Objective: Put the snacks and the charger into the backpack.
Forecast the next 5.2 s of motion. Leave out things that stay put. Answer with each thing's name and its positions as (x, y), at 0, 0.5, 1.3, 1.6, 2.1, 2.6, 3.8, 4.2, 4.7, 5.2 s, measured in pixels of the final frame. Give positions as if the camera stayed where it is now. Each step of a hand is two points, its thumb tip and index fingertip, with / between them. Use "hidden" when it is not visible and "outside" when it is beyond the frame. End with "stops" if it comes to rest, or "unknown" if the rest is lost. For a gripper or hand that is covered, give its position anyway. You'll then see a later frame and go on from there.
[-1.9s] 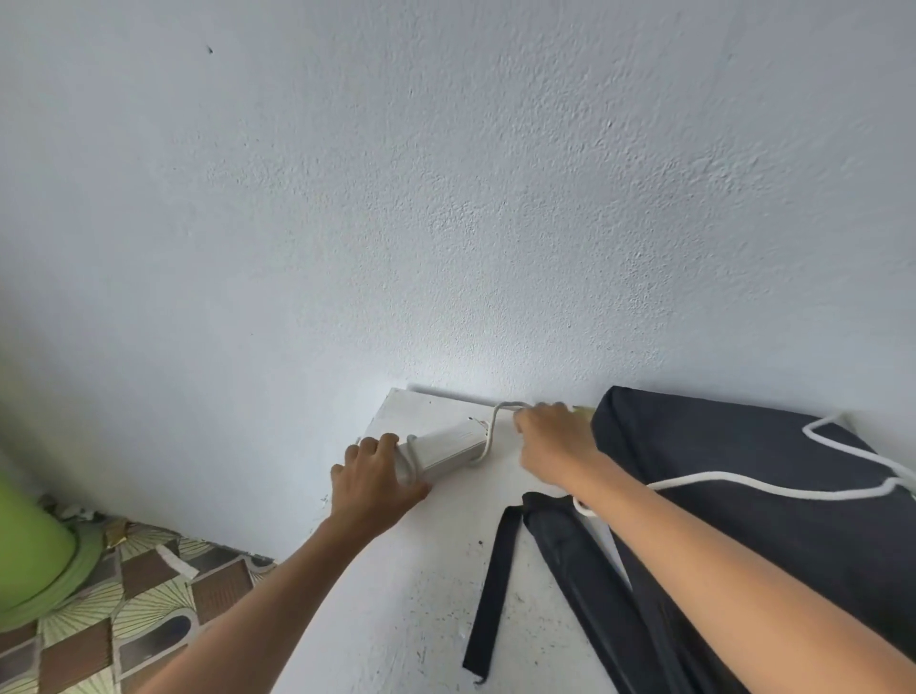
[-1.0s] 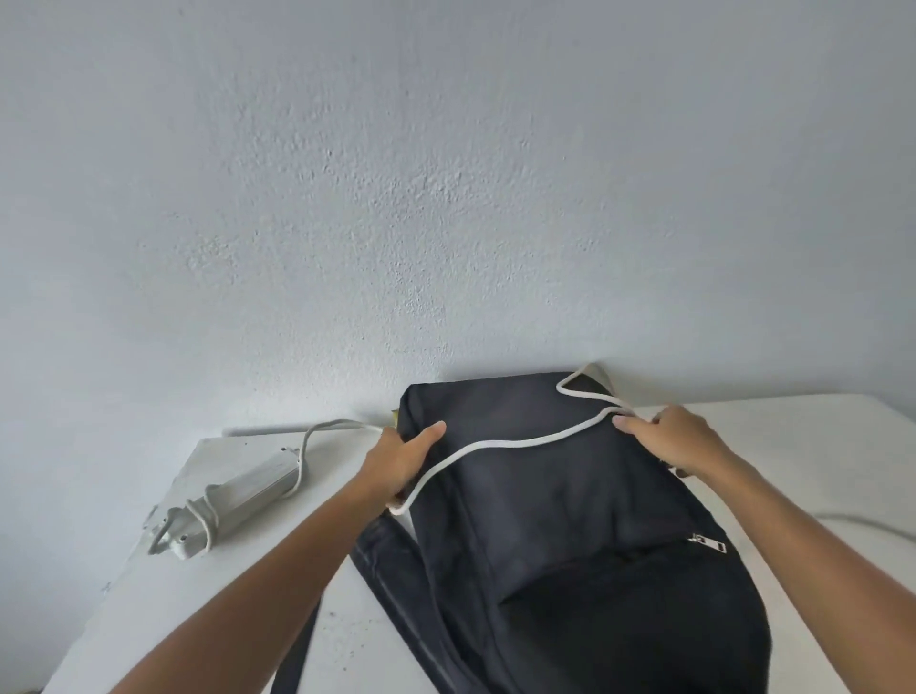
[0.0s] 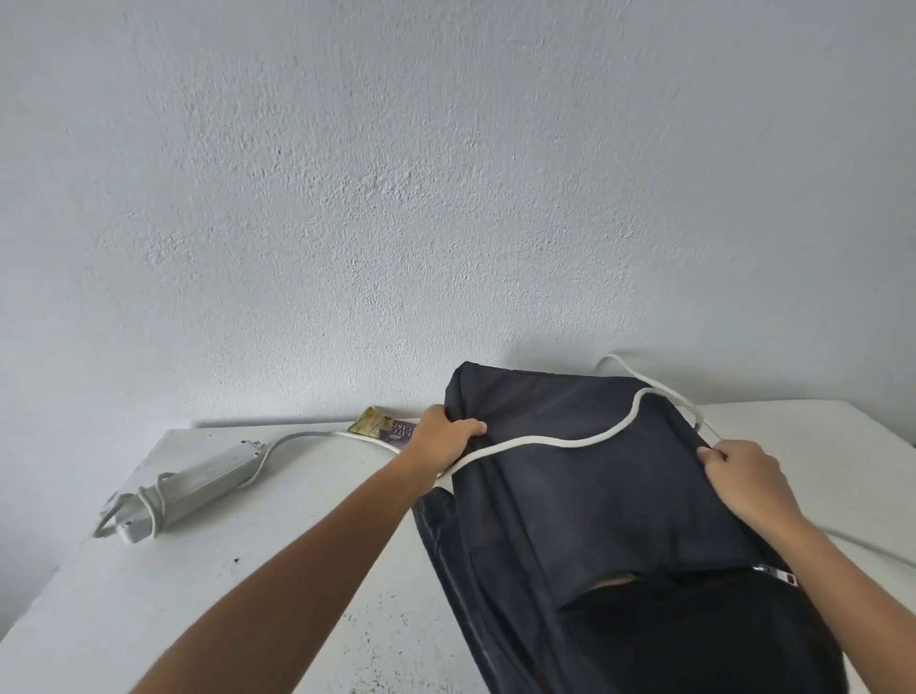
white power strip with cord: (189, 491) (189, 491) (189, 491) (189, 491) (189, 491) (189, 491) (189, 491) (203, 484) (221, 519) (229, 561)
black backpack: (615, 544) (584, 559) (594, 576) (608, 589) (626, 606) (609, 589) (561, 511) stops
purple and yellow snack packet: (384, 426) (396, 434) (388, 377) (419, 437) (587, 488) hidden hidden hidden hidden hidden
left hand: (483, 422)/(471, 422) (373, 428)/(382, 415) (383, 381)/(384, 389) (431, 422)/(435, 406) (665, 558)/(686, 532) (603, 598)/(583, 521) (247, 579)/(244, 543) (186, 511)/(130, 471) (189, 563)/(153, 519) (191, 613)/(150, 565)
right hand: (707, 453)/(715, 483) (605, 433)/(592, 421) (611, 452)/(608, 427) (590, 515)/(589, 467) (650, 470)/(642, 481) (659, 448)/(646, 462) (426, 555)/(416, 551) (250, 495)/(240, 493) (273, 524)/(270, 455) (282, 566)/(284, 500)

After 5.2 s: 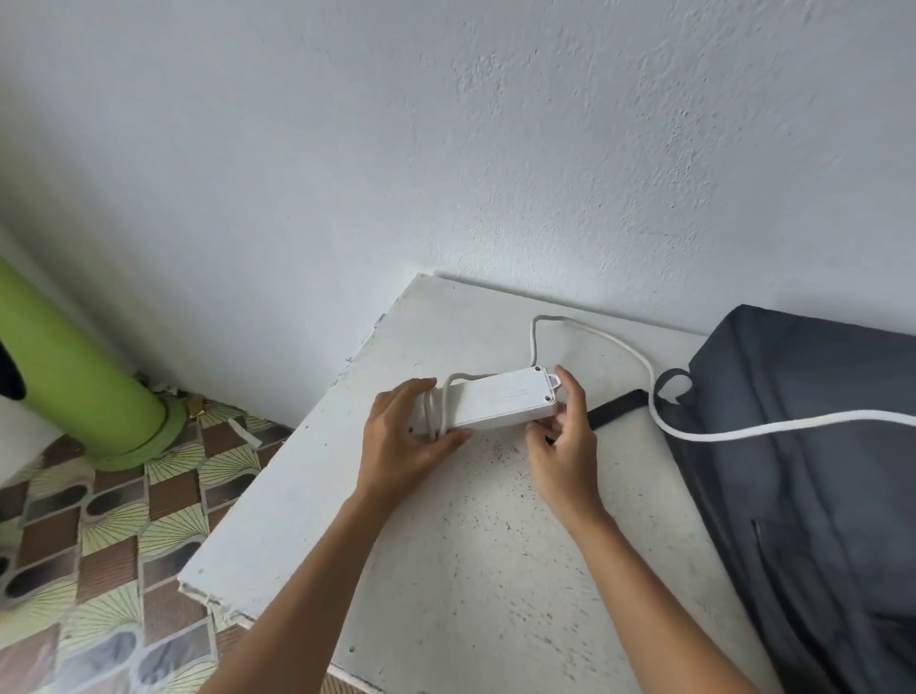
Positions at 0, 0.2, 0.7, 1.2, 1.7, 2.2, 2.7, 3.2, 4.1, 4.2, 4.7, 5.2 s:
white power strip with cord: (487, 402) (489, 402) (488, 403) (479, 399) (474, 399) (477, 376) (502, 365) (475, 343) (533, 337) (535, 328) (511, 291) (456, 231)
left hand: (469, 433)/(436, 381) (468, 436)/(438, 384) (468, 434)/(439, 384) (463, 433)/(422, 375) (410, 374)/(417, 367) (419, 359)/(442, 361) (448, 340)/(452, 341) (424, 320)/(390, 319) (497, 387)/(489, 296) (485, 373)/(480, 301) (474, 345)/(457, 285) (432, 272)/(420, 207)
right hand: (536, 424)/(555, 365) (538, 428)/(553, 370) (539, 428)/(552, 373) (564, 381)/(539, 373) (514, 403)/(519, 379) (531, 369)/(517, 329) (489, 382)/(488, 389) (432, 383)/(434, 360) (468, 351)/(477, 370) (468, 347)/(474, 359) (461, 330)/(441, 354) (444, 417)/(425, 342)

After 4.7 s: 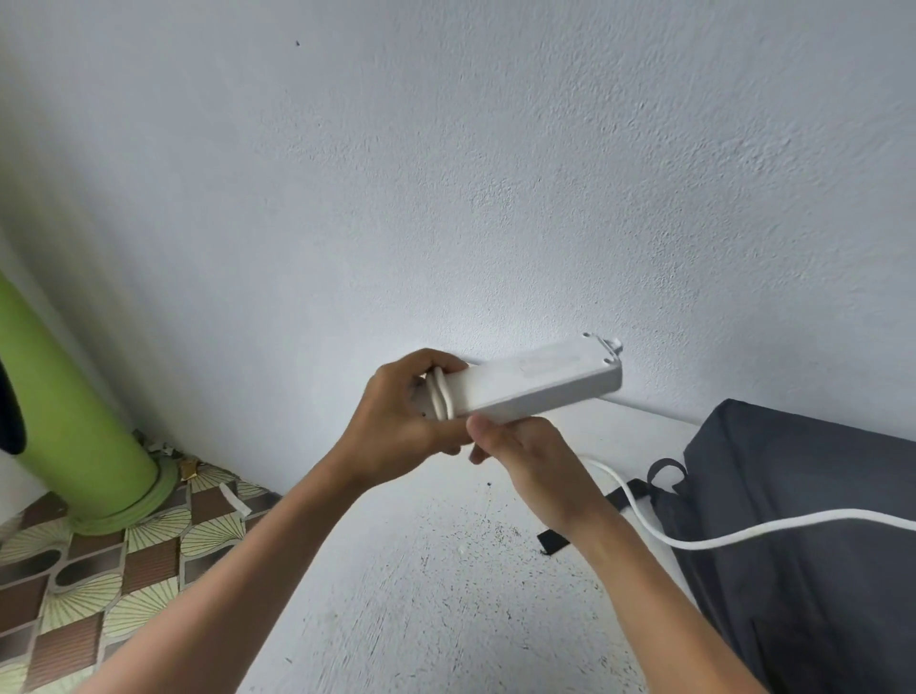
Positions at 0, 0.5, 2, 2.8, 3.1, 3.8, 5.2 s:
white power strip with cord: (515, 384) (468, 327) (475, 351) (559, 427) (525, 382) (638, 467) outside
left hand: (481, 431)/(467, 376) (445, 362)/(437, 306) (467, 368)/(436, 335) (498, 419)/(500, 356) (485, 388)/(487, 376) (578, 437)/(590, 385) outside
right hand: (472, 419)/(452, 439) (451, 498)/(435, 424) (470, 508)/(458, 453) (530, 419)/(530, 423) (493, 461)/(485, 421) (614, 395)/(634, 388) outside

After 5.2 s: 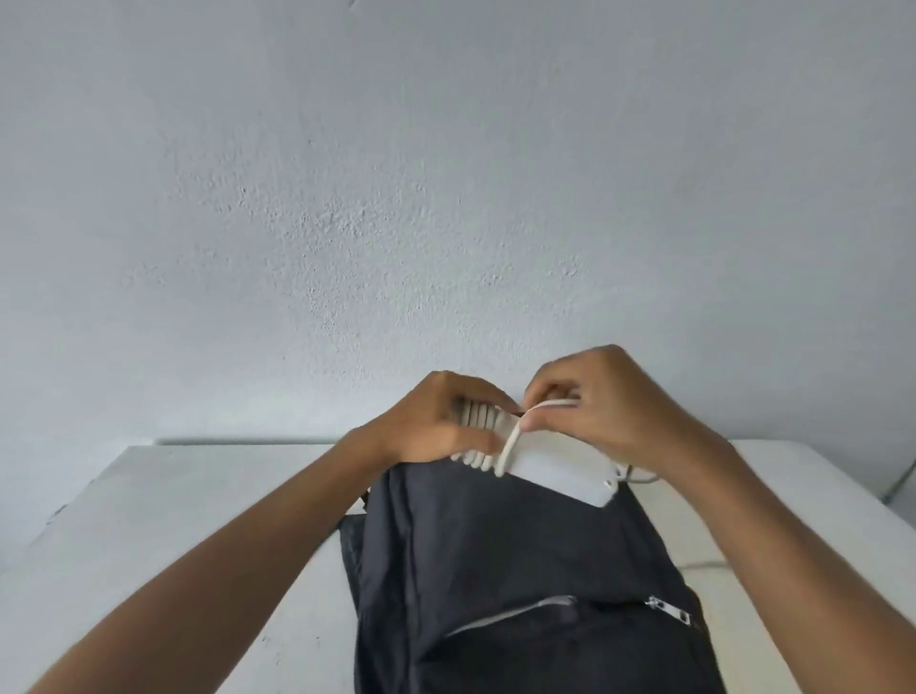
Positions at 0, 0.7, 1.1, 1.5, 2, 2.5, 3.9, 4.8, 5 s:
white power strip with cord: (537, 455) (608, 367) (628, 366) (632, 363) (607, 318) (679, 325) (622, 363) (798, 250) (769, 311)
left hand: (502, 441)/(518, 415) (574, 365)/(585, 391) (659, 421)/(608, 371) (638, 383)/(583, 364) (596, 352)/(564, 301) (648, 351)/(634, 302) (638, 383)/(617, 355) (800, 278)/(762, 252) (752, 336)/(734, 290)
right hand: (514, 424)/(520, 419) (650, 404)/(578, 385) (625, 377)/(593, 392) (618, 381)/(606, 413) (628, 452)/(591, 421) (760, 403)/(760, 417) (722, 387)/(724, 400) (767, 375)/(745, 360) (760, 400)/(739, 397)

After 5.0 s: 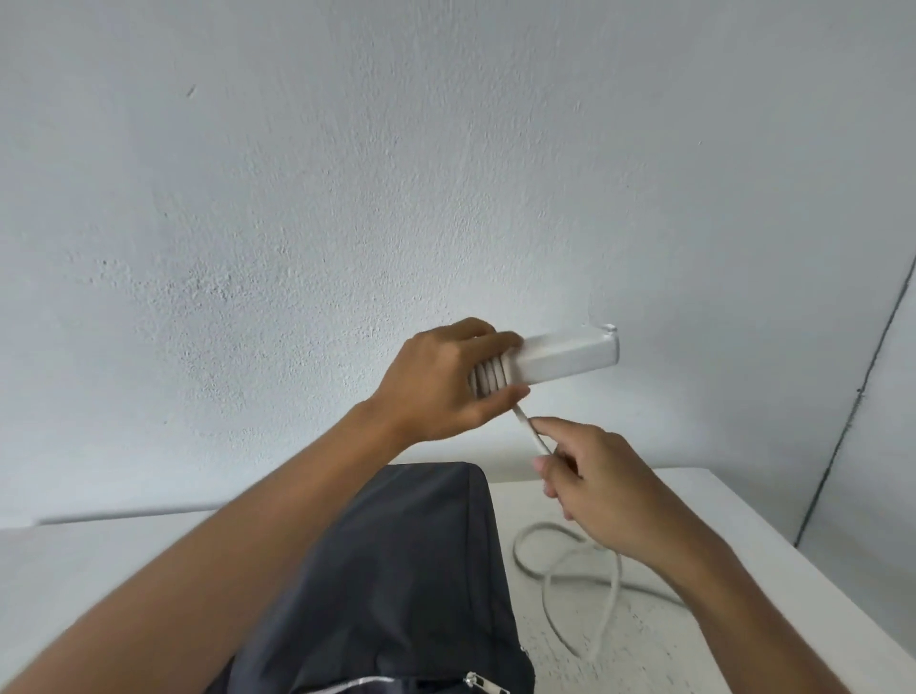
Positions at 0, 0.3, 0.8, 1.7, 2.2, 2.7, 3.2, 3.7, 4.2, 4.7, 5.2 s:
white power strip with cord: (541, 359) (502, 427) (534, 455) (436, 400) (510, 518) (493, 426) (434, 401) (415, 415) (418, 426) (392, 420) (440, 478)
left hand: (522, 384)/(517, 340) (496, 444)/(494, 403) (511, 481)/(505, 382) (423, 398)/(404, 397) (473, 495)/(472, 490) (440, 416)/(475, 410) (413, 386)/(434, 409) (387, 393)/(427, 421) (381, 406)/(432, 433) (354, 406)/(391, 421) (425, 480)/(423, 473)
right hand: (538, 447)/(524, 444) (515, 423)/(512, 424) (517, 421)/(526, 423) (526, 526)/(491, 489) (522, 447)/(526, 445) (482, 489)/(476, 490) (481, 476)/(466, 485) (436, 487)/(436, 442) (458, 474)/(439, 480) (463, 489)/(456, 456) (459, 503)/(439, 479)

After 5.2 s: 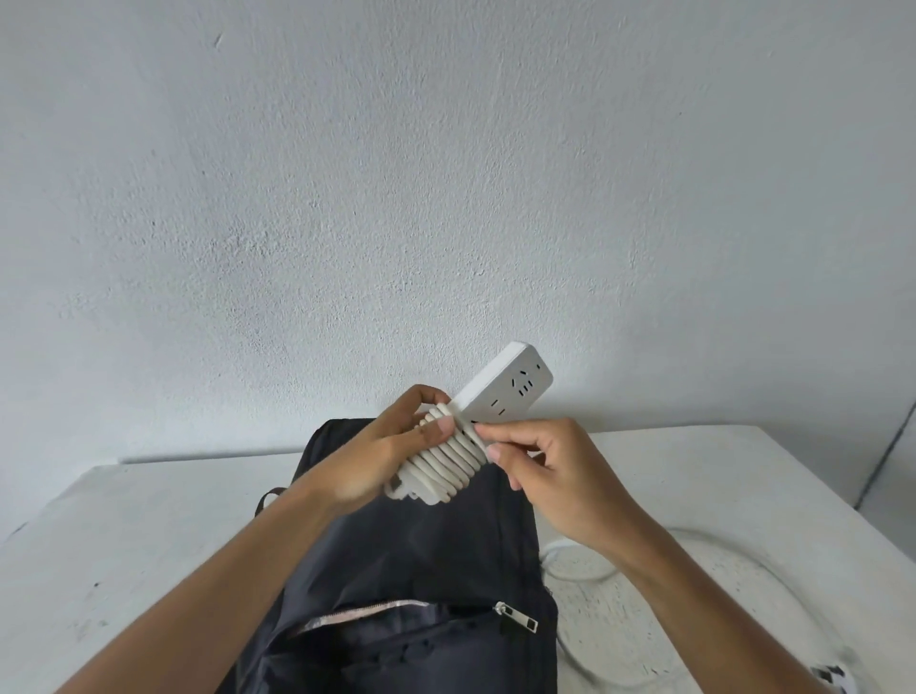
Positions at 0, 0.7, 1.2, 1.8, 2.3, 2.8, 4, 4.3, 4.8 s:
white power strip with cord: (472, 421) (454, 362) (461, 373) (449, 386) (498, 438) (450, 392) (494, 449) (460, 393) (369, 360)
left hand: (457, 422)/(457, 417) (455, 361)/(448, 366) (471, 387)/(438, 371) (467, 405)/(431, 382) (487, 455)/(477, 386) (439, 383)/(437, 399) (482, 503)/(469, 433) (440, 406)/(443, 367) (332, 343)/(360, 355)
right hand: (492, 445)/(472, 422) (495, 436)/(478, 426) (473, 480)/(472, 470) (493, 468)/(480, 474) (493, 361)/(499, 358) (470, 418)/(455, 422) (509, 365)/(500, 359) (471, 429)/(464, 444) (513, 459)/(513, 481)

